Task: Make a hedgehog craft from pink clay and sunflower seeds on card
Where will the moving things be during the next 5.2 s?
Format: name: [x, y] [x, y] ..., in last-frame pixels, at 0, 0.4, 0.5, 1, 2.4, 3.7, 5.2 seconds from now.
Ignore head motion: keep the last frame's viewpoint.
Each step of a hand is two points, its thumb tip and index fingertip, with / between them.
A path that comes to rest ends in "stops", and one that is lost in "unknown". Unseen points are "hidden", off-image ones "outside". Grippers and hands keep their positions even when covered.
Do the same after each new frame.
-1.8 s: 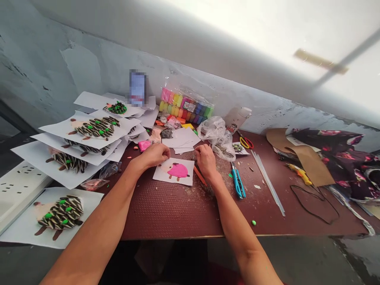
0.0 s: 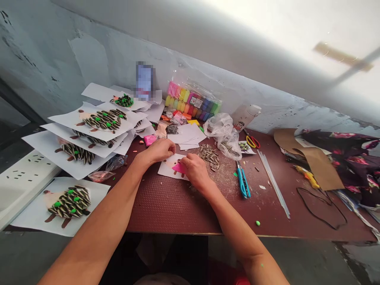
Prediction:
striped sunflower seed: hidden hidden hidden [197, 151] [180, 163] stops
right hand: [181, 163]/[181, 167] [198, 153]/[194, 155] [200, 153]/[196, 155] [200, 154]/[195, 155] [183, 163]/[181, 165] [183, 164]/[182, 167] [207, 156]/[203, 156]

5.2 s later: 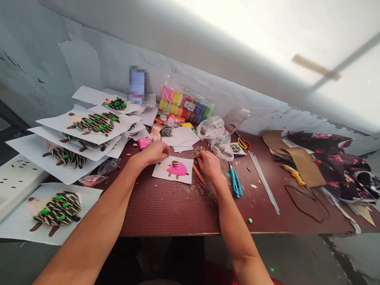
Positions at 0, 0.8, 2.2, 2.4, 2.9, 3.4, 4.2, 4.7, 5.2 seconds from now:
striped sunflower seed: hidden [197, 152] [176, 164] [174, 166] stops
right hand: [201, 157]/[197, 158] [199, 154]/[194, 153] [178, 163]/[176, 166] [176, 165]/[173, 167] [175, 165]/[172, 167] [174, 166]/[172, 167] [180, 163]/[178, 166] [204, 155]/[201, 155] [198, 151]/[196, 152]

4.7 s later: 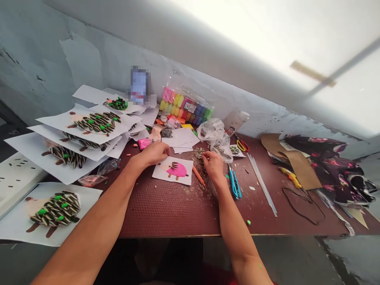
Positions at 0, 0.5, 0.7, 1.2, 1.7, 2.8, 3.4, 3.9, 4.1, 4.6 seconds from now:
striped sunflower seed: hidden hidden hidden [197, 157] [199, 155] [171, 168] stops
right hand: [204, 156]/[201, 156] [198, 153]/[196, 153] [199, 152]/[198, 154] [199, 157]/[198, 157] [200, 155]/[199, 154] [174, 168]/[172, 171] [173, 169]/[171, 172] [173, 169]/[173, 171] [186, 161]/[185, 164] [199, 156]/[195, 156]

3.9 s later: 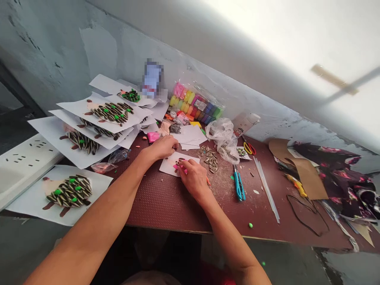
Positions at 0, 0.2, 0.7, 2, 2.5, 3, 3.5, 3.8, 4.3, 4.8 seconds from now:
striped sunflower seed: hidden hidden [202, 153] [176, 167] stops
right hand: [179, 166]/[178, 167] [193, 159]/[191, 162] [205, 155]/[200, 154] [180, 166]/[176, 168] [180, 167]/[176, 171] [180, 167]/[179, 170] [205, 157]/[202, 159] [203, 151]/[201, 152] [200, 150]/[199, 150] [209, 152]/[205, 148]

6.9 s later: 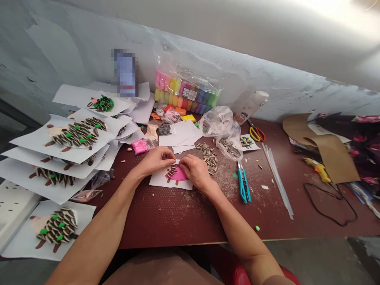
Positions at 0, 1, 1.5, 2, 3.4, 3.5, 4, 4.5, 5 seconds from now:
striped sunflower seed: hidden hidden hidden hidden [195, 158] [194, 158] [195, 149] [183, 166] [180, 166]
right hand: [180, 164]/[178, 166] [179, 165]/[175, 165] [179, 165]/[172, 165] [180, 165]/[173, 165] [196, 157]/[195, 158] [196, 158]/[194, 159] [197, 154]/[192, 152] [187, 167]/[183, 168] [183, 166]/[180, 168]

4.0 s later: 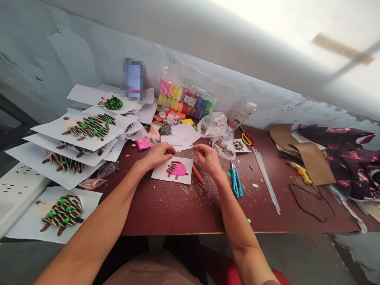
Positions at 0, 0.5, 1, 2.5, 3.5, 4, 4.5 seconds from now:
striped sunflower seed: [194, 148] [182, 163] [179, 163] [178, 164] stops
right hand: [195, 152]/[191, 150] [186, 164]/[183, 165] [182, 163]/[180, 164] [182, 162]/[180, 164] [201, 160]/[198, 158] [197, 161]/[194, 161] [198, 157]/[196, 158]

